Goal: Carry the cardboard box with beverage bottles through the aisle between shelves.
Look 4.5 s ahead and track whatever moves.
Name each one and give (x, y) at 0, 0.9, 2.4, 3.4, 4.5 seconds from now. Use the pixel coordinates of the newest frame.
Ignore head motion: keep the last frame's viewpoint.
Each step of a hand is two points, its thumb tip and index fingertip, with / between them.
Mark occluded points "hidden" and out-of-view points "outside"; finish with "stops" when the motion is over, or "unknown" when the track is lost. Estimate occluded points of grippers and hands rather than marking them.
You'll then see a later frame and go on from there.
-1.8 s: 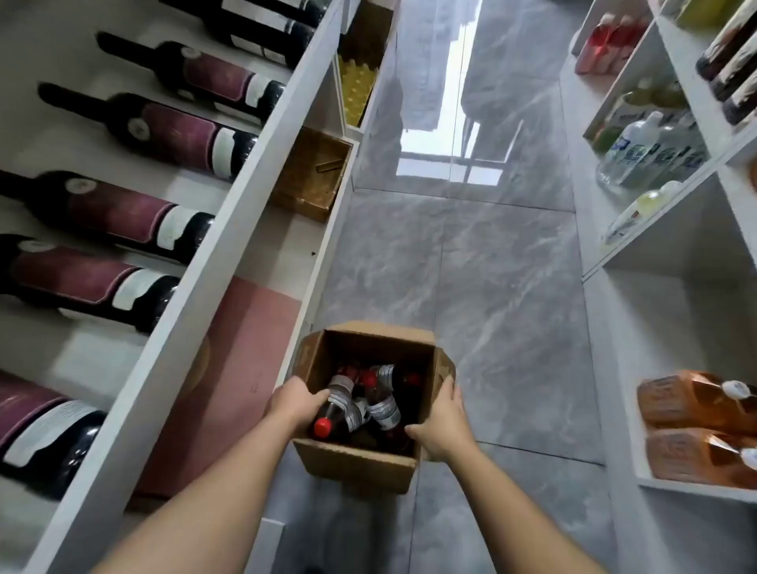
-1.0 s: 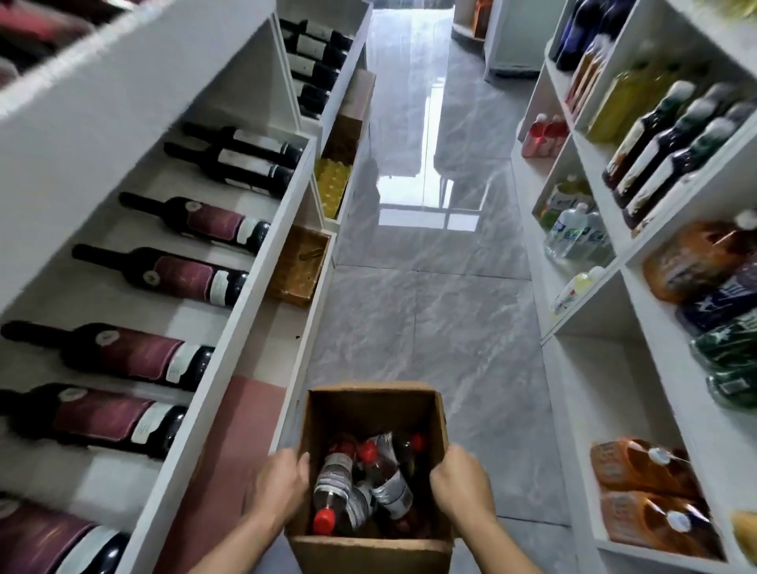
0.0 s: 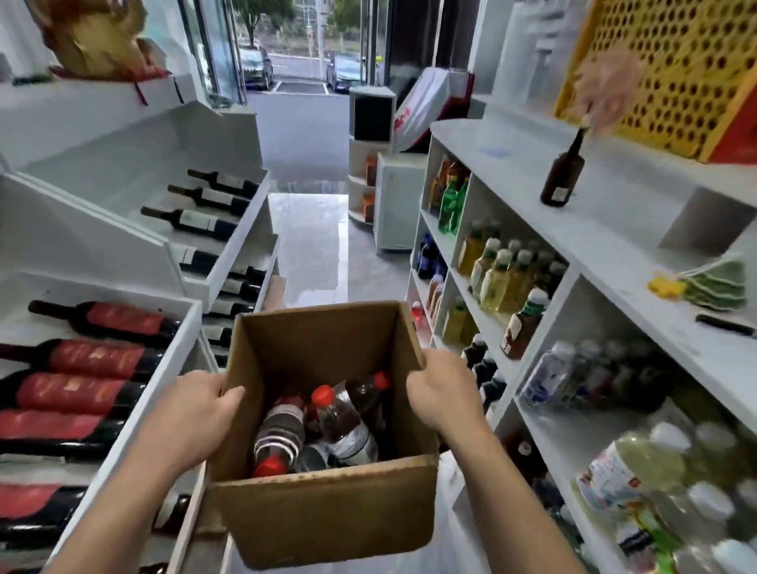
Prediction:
open brown cardboard box: (326, 432) (346, 192) (322, 116) (295, 99) (315, 97)
red-capped water bottle: (344, 431) (353, 197) (326, 120) (298, 101) (316, 99)
red-capped water bottle: (280, 436) (325, 195) (314, 119) (289, 99) (312, 96)
red-capped water bottle: (358, 394) (359, 185) (329, 115) (301, 98) (320, 97)
red-capped water bottle: (312, 458) (340, 203) (321, 122) (294, 102) (312, 99)
left hand: (242, 382)/(225, 417) (307, 177)/(298, 190) (304, 117)/(300, 114) (282, 97)/(278, 97) (315, 95)/(311, 95)
right hand: (421, 376)/(411, 375) (386, 178)/(381, 179) (340, 113)/(340, 112) (310, 96)/(308, 95) (324, 96)/(321, 94)

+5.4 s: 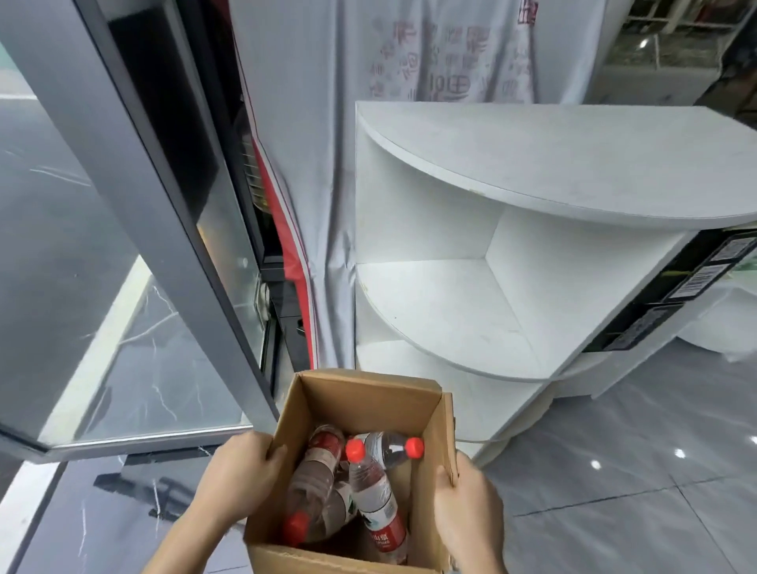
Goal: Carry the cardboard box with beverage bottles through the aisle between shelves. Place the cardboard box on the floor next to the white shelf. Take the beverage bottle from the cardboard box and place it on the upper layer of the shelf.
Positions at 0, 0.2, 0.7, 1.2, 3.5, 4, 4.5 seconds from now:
open brown cardboard box: (358, 476) (341, 454) (335, 466) (336, 481) hidden hidden hidden
red-capped water bottle: (376, 501) (346, 479) (342, 474) (341, 483) (338, 392) (409, 331) (442, 303)
red-capped water bottle: (312, 480) (300, 464) (314, 464) (318, 476) hidden hidden hidden
red-capped water bottle: (383, 449) (366, 448) (354, 453) (351, 463) hidden hidden hidden
red-capped water bottle: (337, 509) (321, 489) (326, 479) (327, 489) hidden hidden hidden
left hand: (285, 439)/(265, 467) (285, 435)/(267, 454) (305, 444)/(297, 455) (307, 461)/(301, 466) unknown
right hand: (443, 466)/(438, 470) (409, 460)/(408, 451) (377, 464)/(376, 463) (375, 473)/(374, 473) (332, 410)/(341, 377) (395, 341)/(408, 327) (420, 318)/(442, 300)

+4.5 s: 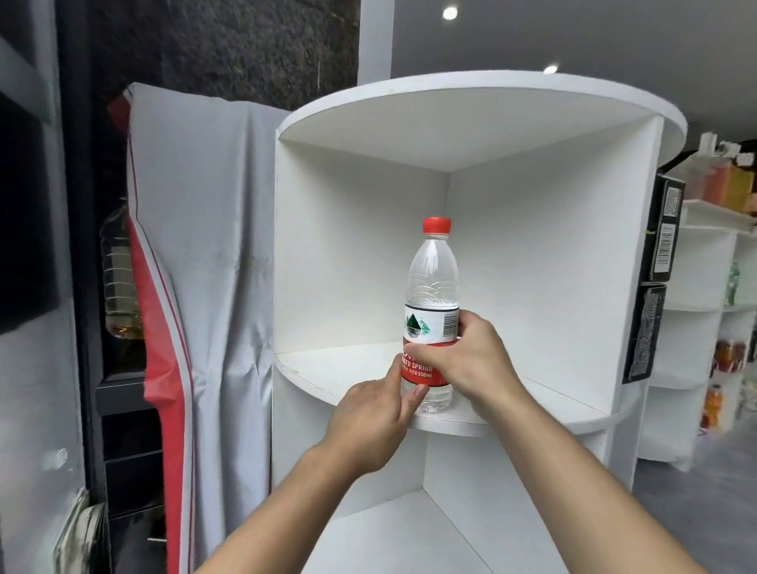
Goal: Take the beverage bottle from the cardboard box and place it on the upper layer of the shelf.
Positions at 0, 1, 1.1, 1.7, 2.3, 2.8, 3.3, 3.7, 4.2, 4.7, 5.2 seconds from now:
red-capped water bottle: (431, 315) (436, 290) (438, 290) (431, 292) stops
red-capped water bottle: hidden hidden hidden hidden outside outside outside outside outside outside (401, 321)
left hand: (402, 307)/(385, 285) (415, 392)/(413, 402) (414, 391)/(410, 405) (402, 397)/(406, 378) outside outside outside outside outside outside/(266, 537) (412, 408)/(363, 352)
right hand: (404, 351)/(424, 325) (418, 305)/(441, 298) (421, 306)/(445, 298) (384, 332)/(388, 320) outside outside outside outside outside outside/(330, 460) (379, 349)/(456, 253)

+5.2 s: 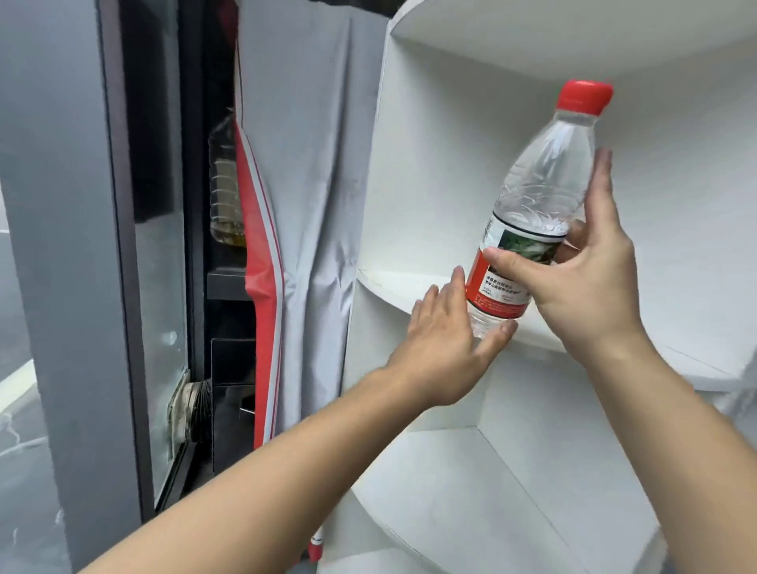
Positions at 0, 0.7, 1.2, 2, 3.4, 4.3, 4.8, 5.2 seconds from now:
red-capped water bottle: (532, 213) (568, 233) stops
red-capped water bottle: hidden hidden hidden hidden outside outside outside (313, 539)
left hand: (509, 324)/(459, 266) (507, 342)/(481, 312) (508, 342)/(482, 312) (412, 326)/(422, 325) outside outside outside outside
right hand: (489, 254)/(601, 153) (532, 244)/(584, 223) (540, 245)/(589, 232) (414, 343)/(413, 321) outside outside outside outside/(323, 499)

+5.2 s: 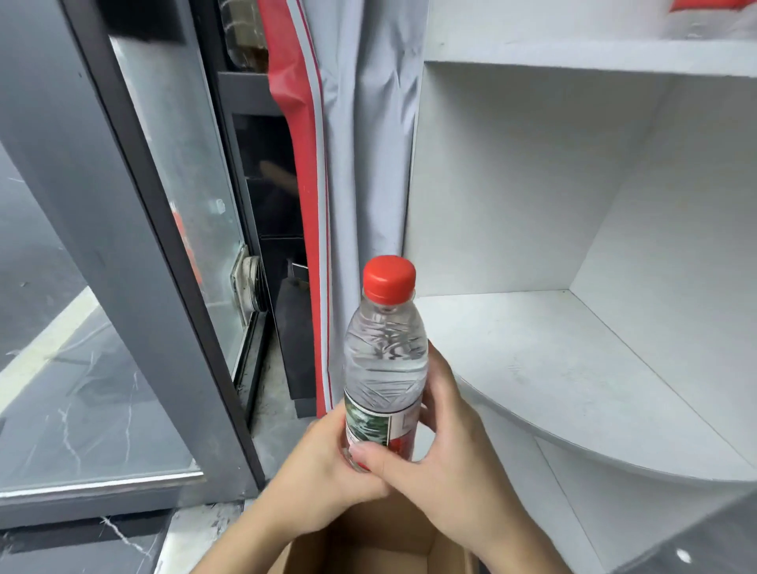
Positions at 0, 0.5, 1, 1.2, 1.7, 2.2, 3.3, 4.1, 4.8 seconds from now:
red-capped water bottle: (384, 369) outside outside outside outside outside stops
red-capped water bottle: hidden hidden hidden hidden hidden hidden outside (347, 568) (382, 417)
left hand: (383, 468)/(389, 418) (683, 53)/outside outside/(646, 74) (729, 6)/(647, 74) (727, 1)/(657, 60) (666, 28)/outside (346, 503)/(352, 489) (327, 534)/(346, 486) (389, 495)/(379, 413)
right hand: (352, 458)/(393, 331) outside outside outside outside (653, 55)/(663, 10) outside (343, 539)/(344, 516) (346, 499)/(396, 372)

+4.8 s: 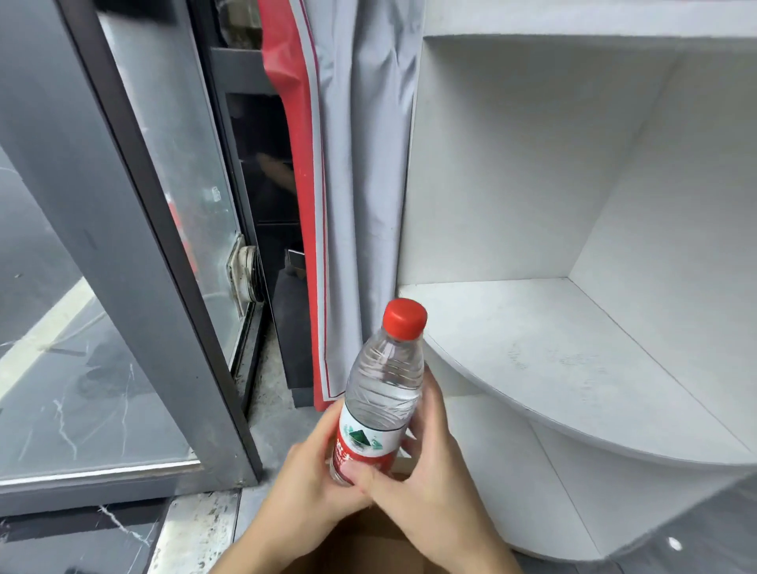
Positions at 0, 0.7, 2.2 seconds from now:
red-capped water bottle: (378, 396) hidden outside
left hand: (386, 478)/(377, 397) outside outside

